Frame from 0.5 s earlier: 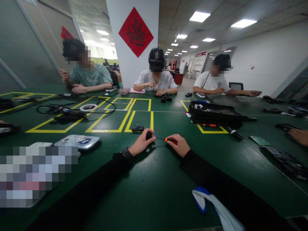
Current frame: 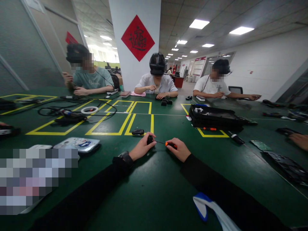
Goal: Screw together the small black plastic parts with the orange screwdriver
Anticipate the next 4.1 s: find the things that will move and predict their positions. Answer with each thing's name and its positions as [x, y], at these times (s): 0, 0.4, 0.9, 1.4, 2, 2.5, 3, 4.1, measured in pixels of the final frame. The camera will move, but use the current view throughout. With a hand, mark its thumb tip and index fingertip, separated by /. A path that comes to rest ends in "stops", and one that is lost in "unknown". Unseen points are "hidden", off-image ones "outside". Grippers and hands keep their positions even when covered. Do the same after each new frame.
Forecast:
right hand: [168, 147]/[166, 143] [169, 146]/[166, 144] [169, 147]/[166, 143] [169, 147]/[167, 144] [169, 148]/[167, 143] [169, 145]/[167, 145] [170, 143]/[168, 144] [163, 144]/[163, 143]

